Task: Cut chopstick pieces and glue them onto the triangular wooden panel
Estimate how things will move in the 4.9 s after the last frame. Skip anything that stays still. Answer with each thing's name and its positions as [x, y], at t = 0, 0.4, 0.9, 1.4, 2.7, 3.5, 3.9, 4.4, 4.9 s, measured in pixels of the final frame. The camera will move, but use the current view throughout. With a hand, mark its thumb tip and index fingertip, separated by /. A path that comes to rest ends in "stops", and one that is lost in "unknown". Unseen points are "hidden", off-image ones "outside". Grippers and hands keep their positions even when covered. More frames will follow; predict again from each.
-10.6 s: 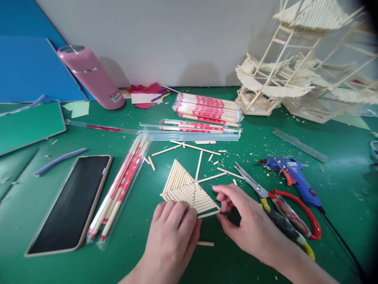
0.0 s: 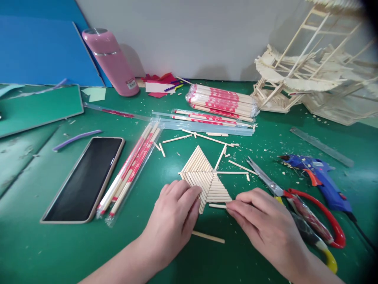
right hand: [234, 210]/[227, 208] [232, 209]/[223, 207] [231, 207]/[221, 208] [240, 209]/[236, 200] [238, 203]/[234, 207] [237, 201]/[235, 207] stops

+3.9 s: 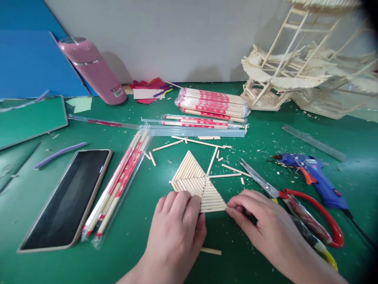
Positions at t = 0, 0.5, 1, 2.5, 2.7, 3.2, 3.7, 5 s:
short chopstick piece: [213, 210] [213, 211] [213, 210] [214, 211] [214, 211] [206, 215] [208, 213] [217, 212]
left hand: [198, 211]/[201, 208] [199, 210]/[202, 210] [199, 210]/[202, 210] [199, 211]/[201, 214] [200, 213]/[203, 213] [194, 220]/[193, 213] [197, 219]/[195, 217] [206, 222]/[202, 220]
right hand: [231, 208]/[231, 215] [232, 208]/[230, 214] [232, 207]/[230, 213] [238, 223]/[225, 210] [240, 220]/[228, 209] [219, 215]/[213, 212] [230, 215]/[222, 210] [230, 211]/[222, 213]

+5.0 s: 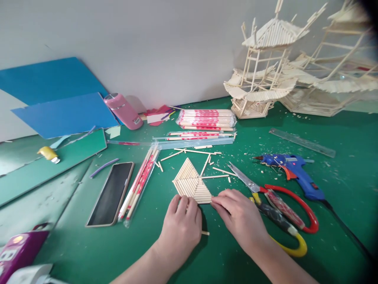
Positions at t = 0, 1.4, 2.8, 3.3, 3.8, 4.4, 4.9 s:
longer chopstick piece: [204, 233] [204, 233] [204, 233] [204, 233] [199, 231] [199, 226] [208, 225]
red-handled scissors: [268, 193] [268, 193] [268, 193] [268, 193] [266, 194] [276, 192] [276, 193]
left hand: [196, 209]/[196, 210] [191, 204]/[193, 210] [192, 207]/[195, 206] [180, 215]/[190, 202] [183, 226]/[191, 216] [184, 230]/[193, 234] [200, 221]/[199, 237]
right hand: [215, 202]/[210, 205] [215, 203]/[214, 204] [214, 203]/[213, 203] [217, 204]/[213, 203] [262, 205]/[264, 188] [281, 218]/[280, 196] [215, 222]/[209, 222]

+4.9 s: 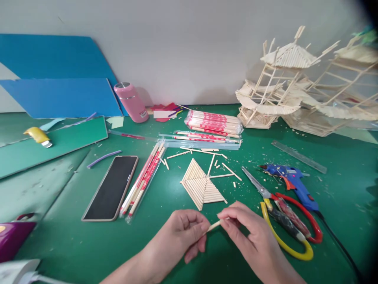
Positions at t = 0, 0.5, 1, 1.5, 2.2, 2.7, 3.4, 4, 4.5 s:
longer chopstick piece: [214, 226] [213, 228] [215, 208] [214, 207] [213, 208] [213, 208] [212, 207] [211, 205] [217, 205]
left hand: [213, 221]/[209, 237] [206, 222]/[208, 237] [191, 199]/[199, 190] [193, 198]/[200, 190] [192, 199]/[199, 191] [193, 198]/[199, 190] [195, 200]/[200, 191] [203, 200]/[207, 203] [201, 200]/[205, 203]
right hand: [226, 223]/[220, 222] [222, 225]/[215, 223] [223, 207]/[217, 204] [222, 206]/[215, 204] [221, 207]/[215, 204] [221, 207]/[215, 205] [221, 207]/[214, 203] [220, 203]/[214, 199] [234, 206]/[229, 197]

